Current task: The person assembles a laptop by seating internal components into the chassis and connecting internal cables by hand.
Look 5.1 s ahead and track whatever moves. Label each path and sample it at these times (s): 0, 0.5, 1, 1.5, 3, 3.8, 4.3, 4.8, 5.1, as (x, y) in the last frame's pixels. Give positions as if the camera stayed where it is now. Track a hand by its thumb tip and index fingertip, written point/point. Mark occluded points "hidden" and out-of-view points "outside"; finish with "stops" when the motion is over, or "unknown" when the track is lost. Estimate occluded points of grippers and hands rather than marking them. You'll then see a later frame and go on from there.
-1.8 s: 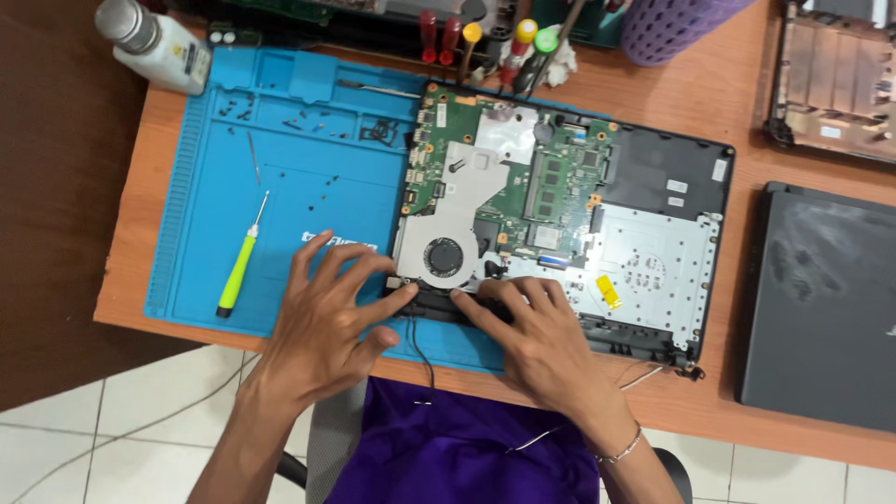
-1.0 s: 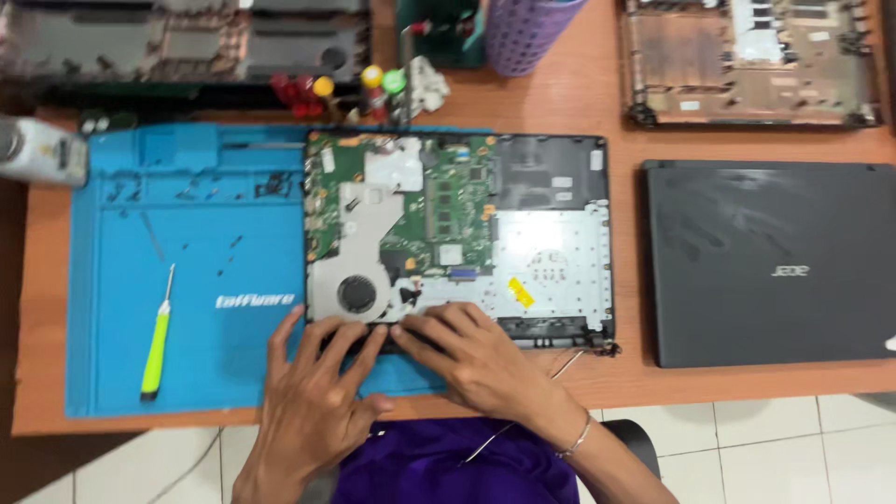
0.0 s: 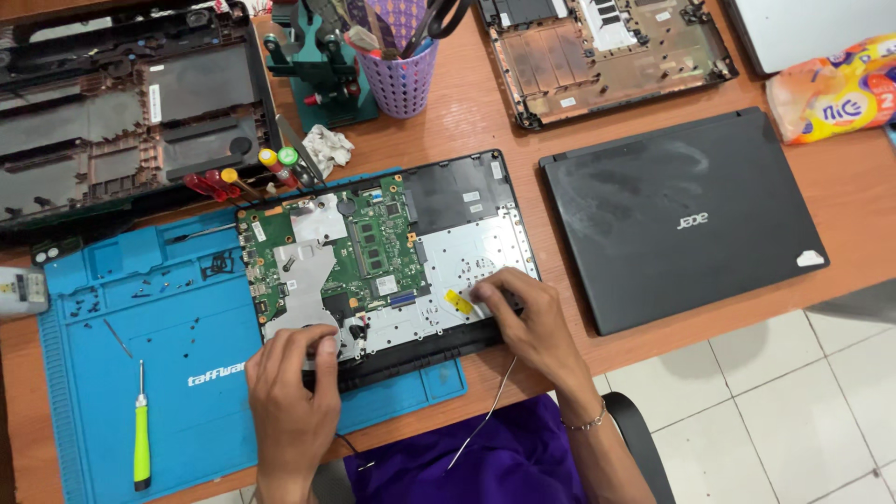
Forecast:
copper-lined laptop bottom cover: (605, 49) (605, 49) (605, 49) (605, 49) (584, 155) (487, 294) (401, 317) stops
left hand: (330, 341)/(329, 338) (385, 233)/(387, 232) (446, 111)/(450, 147) outside (440, 121)/(437, 128) (318, 340)/(315, 339) (236, 377)/(230, 366) (212, 389)/(211, 376) (213, 389)/(216, 379)
right hand: (482, 286)/(476, 289) (527, 215)/(520, 195) (628, 70)/(600, 105) outside (766, 131)/(725, 160) (645, 255)/(620, 264) (555, 270)/(555, 285) (566, 273)/(564, 286) (564, 275)/(563, 284)

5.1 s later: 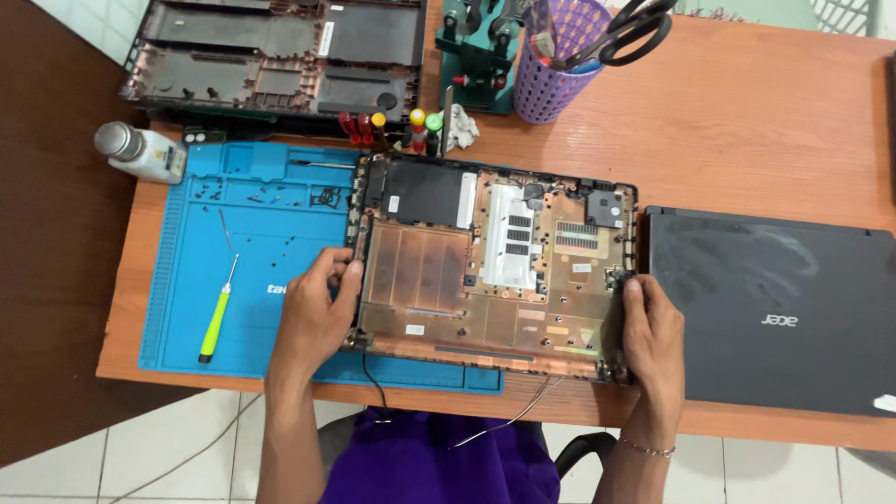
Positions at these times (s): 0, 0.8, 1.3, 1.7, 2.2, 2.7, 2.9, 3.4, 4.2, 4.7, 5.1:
copper-lined laptop bottom cover: (496, 269) (501, 272) (504, 272) (533, 275) (636, 279) (710, 268) (719, 262) (745, 293) stops
left hand: (355, 264)/(353, 259) (360, 271)/(360, 257) (364, 274)/(363, 265) (396, 288)/(388, 286) (513, 275)/(497, 270) (580, 269)/(563, 265) (589, 266)/(575, 264) (576, 262)/(568, 259) (548, 347)/(551, 321) (549, 342)/(549, 320) (388, 276)/(380, 253)
right hand: (634, 280)/(627, 288) (644, 280)/(644, 279) (650, 279)/(647, 276) (681, 292)/(675, 281) (783, 305)/(788, 290) (862, 305)/(873, 289) (865, 300)/(876, 283) (832, 298)/(882, 279) (563, 358)/(573, 328) (557, 348)/(566, 317) (530, 351)/(570, 314)

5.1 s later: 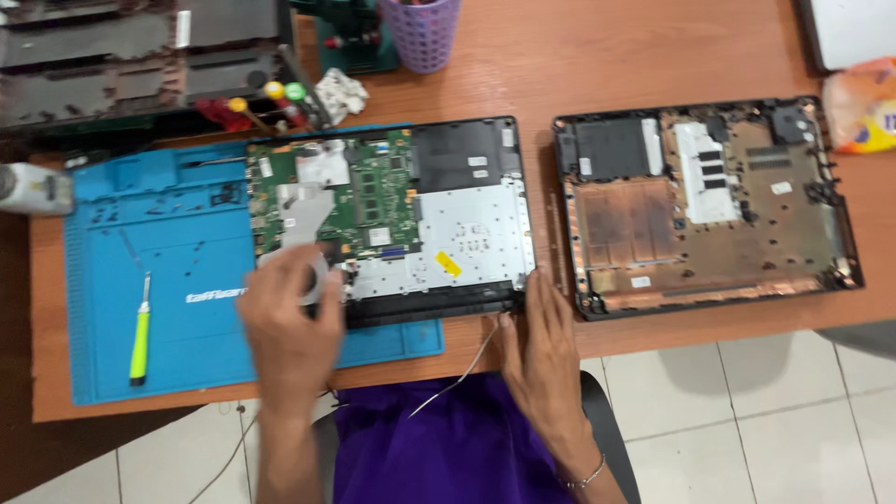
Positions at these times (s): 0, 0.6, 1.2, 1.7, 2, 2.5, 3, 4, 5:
open laptop chassis with green motherboard: (389, 224) (377, 252) (371, 284) (379, 280) (386, 299) (374, 353) (326, 308) (418, 310) (372, 276)
left hand: (335, 276)/(320, 253) (239, 242)/(243, 239) (202, 345)/(219, 325) (221, 400)/(235, 373) (151, 305)/(241, 299) (218, 294)/(253, 271) (170, 395)/(200, 361) (230, 345)/(247, 365) (226, 326)/(233, 334)
right hand: (507, 319)/(538, 271) (495, 279)/(535, 228) (607, 338)/(556, 288) (470, 300)/(457, 288) (491, 289)/(480, 283) (504, 284)/(457, 287) (561, 330)/(474, 292) (548, 300)/(532, 275) (482, 214)/(499, 196)

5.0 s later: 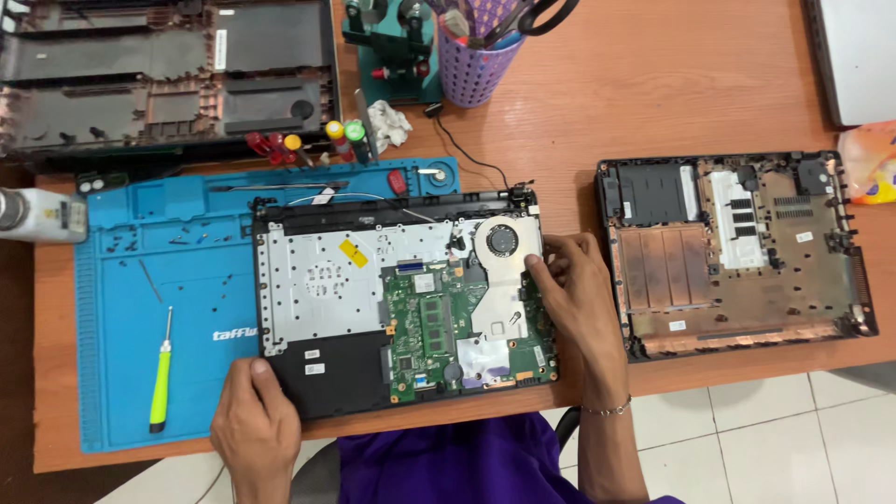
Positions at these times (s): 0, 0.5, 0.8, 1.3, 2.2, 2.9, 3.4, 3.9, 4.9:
left hand: (260, 364)/(264, 371) (372, 287)/(360, 285) (516, 216)/(519, 161) (521, 168)/(516, 171) (525, 183)/(499, 201) (526, 187)/(511, 207) (525, 191)/(508, 200) (522, 186)/(509, 206) (521, 210)/(500, 208)
right hand: (528, 257)/(542, 237) (533, 216)/(543, 182) (542, 205)/(537, 187) (539, 202)/(532, 203) (531, 210)/(522, 206) stops

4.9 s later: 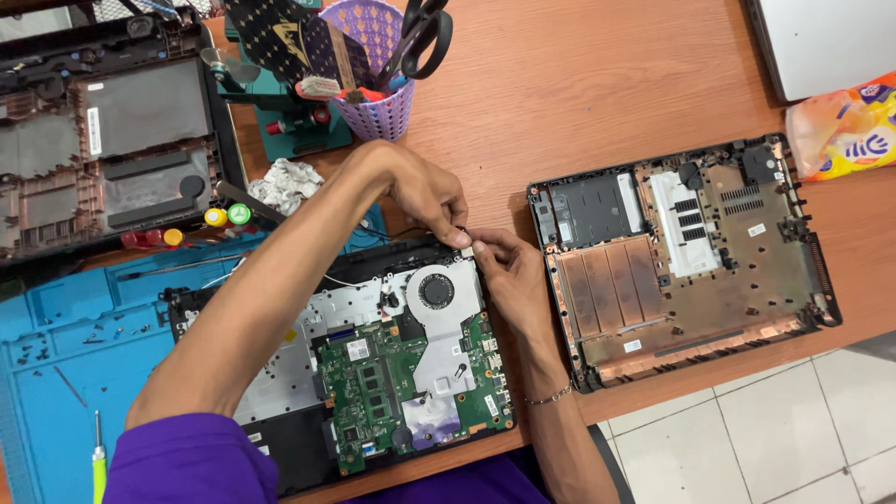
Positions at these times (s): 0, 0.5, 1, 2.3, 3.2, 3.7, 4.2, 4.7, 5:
left hand: (462, 249)/(445, 243) (462, 264)/(447, 237) (469, 256)/(449, 239) (458, 245)/(444, 237) (455, 243)/(450, 234) (455, 253)/(438, 234) (453, 256)/(437, 236) (454, 230)/(436, 233) (448, 249)/(436, 237)
right hand: (475, 244)/(468, 236) (478, 245)/(471, 235) (476, 243)/(470, 231) (481, 235)/(467, 235) (466, 239)/(461, 232) (469, 239)/(465, 234) (468, 230)/(463, 235) (481, 225)/(469, 234) (476, 241)/(465, 235)

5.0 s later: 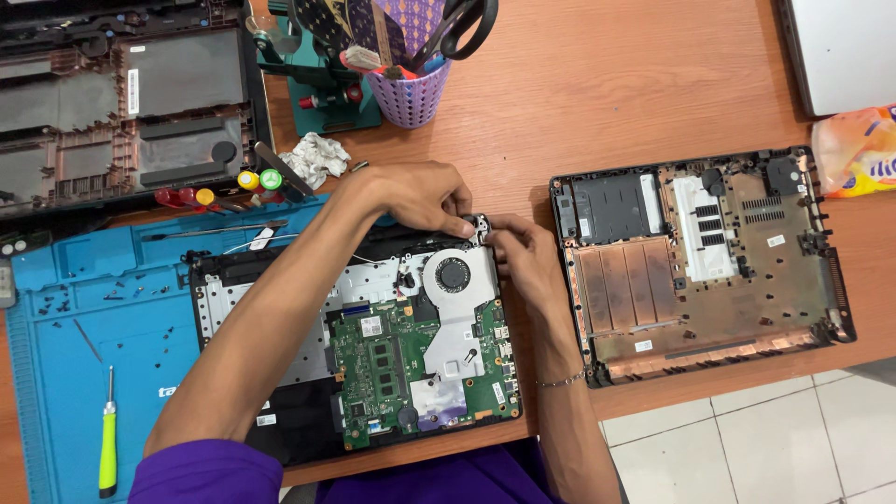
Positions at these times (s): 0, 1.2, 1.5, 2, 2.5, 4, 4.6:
left hand: (467, 238)/(454, 226) (169, 272)/(161, 241) (209, 291)/(187, 243) (213, 285)/(191, 251) (212, 285)/(186, 252) (188, 268)/(188, 248) (204, 284)/(185, 258)
right hand: (493, 232)/(482, 226) (496, 231)/(503, 222) (503, 230)/(510, 221) (486, 238)/(514, 223) (215, 299)/(198, 249) (221, 280)/(209, 250) (215, 284)/(208, 253)

